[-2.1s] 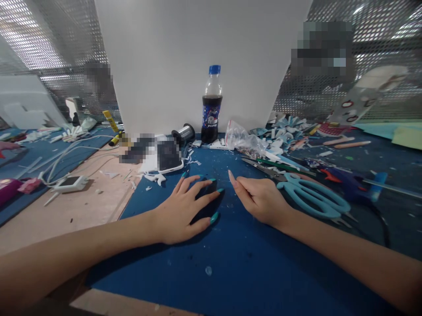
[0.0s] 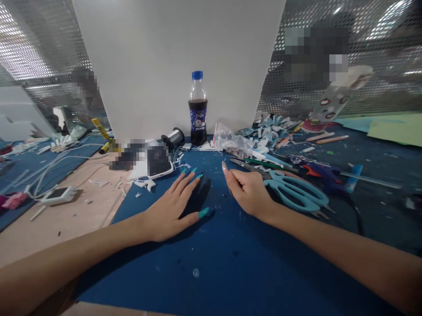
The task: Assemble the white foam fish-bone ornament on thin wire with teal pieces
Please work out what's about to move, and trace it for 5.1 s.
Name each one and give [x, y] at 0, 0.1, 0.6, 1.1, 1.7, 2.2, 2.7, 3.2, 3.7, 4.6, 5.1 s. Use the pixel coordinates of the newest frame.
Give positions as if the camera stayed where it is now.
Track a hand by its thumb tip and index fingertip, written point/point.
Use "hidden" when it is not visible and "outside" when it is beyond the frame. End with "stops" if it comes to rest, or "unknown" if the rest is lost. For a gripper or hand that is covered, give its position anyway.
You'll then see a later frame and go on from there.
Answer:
thin silver wire with tiny beads: [220, 169] [220, 170] [211, 184] [204, 198] [212, 184] [215, 183] [210, 187] [215, 184] [224, 185] [225, 183] [217, 181]
left hand: [201, 215]/[200, 179] [200, 208]/[199, 175] [202, 186]/[201, 194] [206, 203]/[200, 195] [201, 192]/[195, 191] [198, 194]/[196, 198] [202, 182]/[200, 193] [201, 190]/[197, 192] [200, 201]/[210, 201] [215, 186]/[208, 198] [210, 177]/[205, 192]
right hand: [225, 172]/[238, 192] [226, 170]/[234, 192] [215, 180]/[224, 208] [204, 192]/[212, 211] [212, 178]/[221, 196] [217, 174]/[221, 190] [216, 177]/[218, 193] [220, 174]/[221, 189] [227, 174]/[230, 189] [231, 168]/[232, 185] [224, 181]/[228, 195]

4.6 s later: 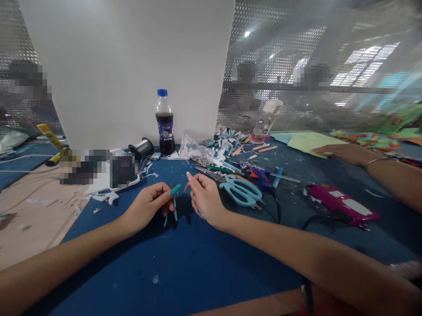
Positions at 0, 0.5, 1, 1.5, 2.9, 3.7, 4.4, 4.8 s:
thin silver wire with tiny beads: [183, 187] [177, 186] [173, 188] [174, 187] [173, 187] [173, 189] [168, 188] [170, 183]
left hand: [175, 190]/[169, 202] [171, 183]/[167, 197] [172, 182]/[168, 196] [172, 182]/[169, 196] [171, 182]/[168, 197] [171, 185]/[168, 198] [159, 185]/[153, 196] [155, 181]/[149, 193]
right hand: [188, 173]/[189, 188] [181, 185]/[185, 197] [179, 188]/[184, 200] [178, 190]/[183, 201] [177, 189]/[183, 201] [174, 191]/[181, 200] [172, 185]/[174, 204] [175, 180]/[171, 201]

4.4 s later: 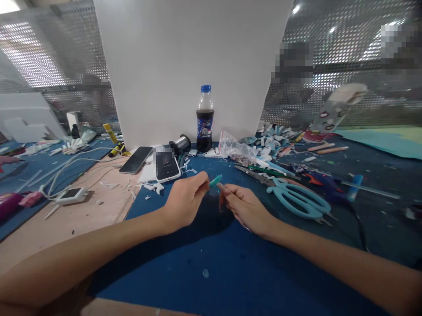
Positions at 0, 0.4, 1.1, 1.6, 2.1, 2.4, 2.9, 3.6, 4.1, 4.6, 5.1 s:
thin silver wire with tiny beads: [216, 188] [221, 183] [213, 190] [218, 203] [212, 221] [216, 206] [214, 212] [220, 184] [220, 186] [220, 187] [223, 195]
left hand: [207, 184]/[202, 194] [205, 180]/[199, 191] [193, 169]/[191, 180] [218, 208]/[209, 219] [204, 212]/[204, 219] [215, 203]/[209, 214] [213, 203]/[207, 214] [196, 181]/[191, 185] [195, 185]/[190, 191] [198, 183]/[194, 192] [215, 193]/[213, 203]
right hand: [222, 186]/[222, 205] [227, 180]/[220, 202] [226, 194]/[234, 223] [215, 196]/[220, 212] [215, 229]/[213, 228] [222, 191]/[213, 207] [211, 212]/[220, 228] [225, 181]/[228, 197] [224, 182]/[228, 194] [225, 181]/[228, 196] [230, 196]/[231, 207]

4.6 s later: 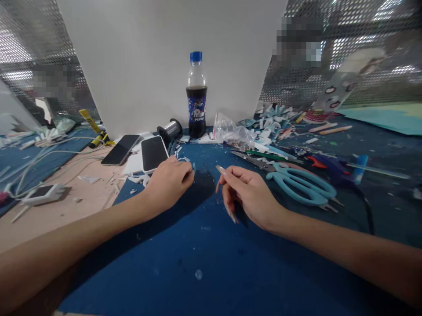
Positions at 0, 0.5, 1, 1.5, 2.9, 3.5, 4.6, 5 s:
thin silver wire with tiny beads: [214, 176] [218, 185] [215, 186] [214, 187] [207, 184] [212, 187] [212, 196] [214, 176]
left hand: [190, 172]/[185, 183] [209, 182]/[206, 195] [210, 184]/[208, 195] [211, 184]/[208, 195] [189, 171]/[188, 188] [187, 180]/[184, 193] [205, 196]/[196, 209] [182, 155]/[177, 166]
right hand: [220, 168]/[224, 186] [226, 185]/[227, 199] [222, 188]/[224, 202] [221, 189]/[223, 202] [219, 187]/[224, 210] [220, 181]/[229, 209] [215, 201]/[220, 214] [223, 176]/[226, 192]

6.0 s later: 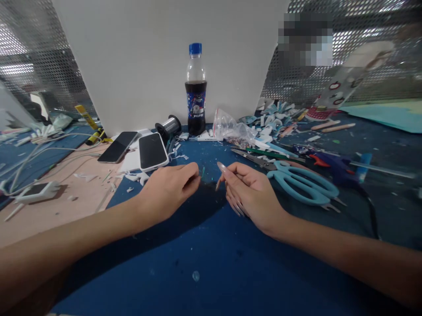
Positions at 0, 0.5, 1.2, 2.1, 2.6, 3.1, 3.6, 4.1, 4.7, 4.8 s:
thin silver wire with tiny beads: [212, 175] [210, 180] [208, 183] [209, 186] [202, 182] [203, 186] [207, 206] [221, 177] [223, 172] [222, 172]
left hand: [196, 178]/[191, 185] [202, 176]/[195, 192] [204, 176]/[199, 192] [208, 182]/[203, 196] [190, 175]/[184, 191] [182, 183]/[184, 195] [198, 205]/[187, 220] [181, 168]/[179, 179] [180, 182]/[178, 182] [180, 182]/[180, 183]
right hand: [223, 165]/[224, 184] [219, 173]/[222, 190] [214, 183]/[218, 197] [210, 185]/[216, 199] [209, 182]/[211, 199] [216, 174]/[209, 186] [211, 201]/[218, 222] [232, 171]/[227, 191] [232, 167]/[232, 188] [232, 168]/[231, 189]

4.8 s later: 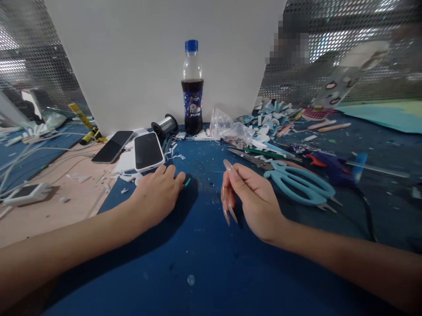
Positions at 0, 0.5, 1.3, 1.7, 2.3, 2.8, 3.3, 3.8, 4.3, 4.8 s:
thin silver wire with tiny beads: [218, 173] [216, 174] [214, 175] [215, 176] [205, 198] [204, 194] [206, 189] [204, 184] [205, 184] [207, 189]
left hand: [176, 182]/[176, 183] [177, 182]/[177, 188] [180, 183]/[176, 187] [183, 178]/[179, 187] [198, 180]/[192, 196] [198, 182]/[194, 196] [196, 183]/[193, 191] [192, 176]/[188, 186] [193, 178]/[191, 186] [200, 178]/[194, 197]
right hand: [228, 168]/[227, 190] [225, 169]/[227, 191] [222, 172]/[226, 193] [223, 171]/[225, 192] [216, 199]/[218, 214] [210, 197]/[217, 211] [214, 193]/[217, 207] [214, 189]/[216, 203] [215, 187]/[217, 202] [217, 192]/[217, 205]

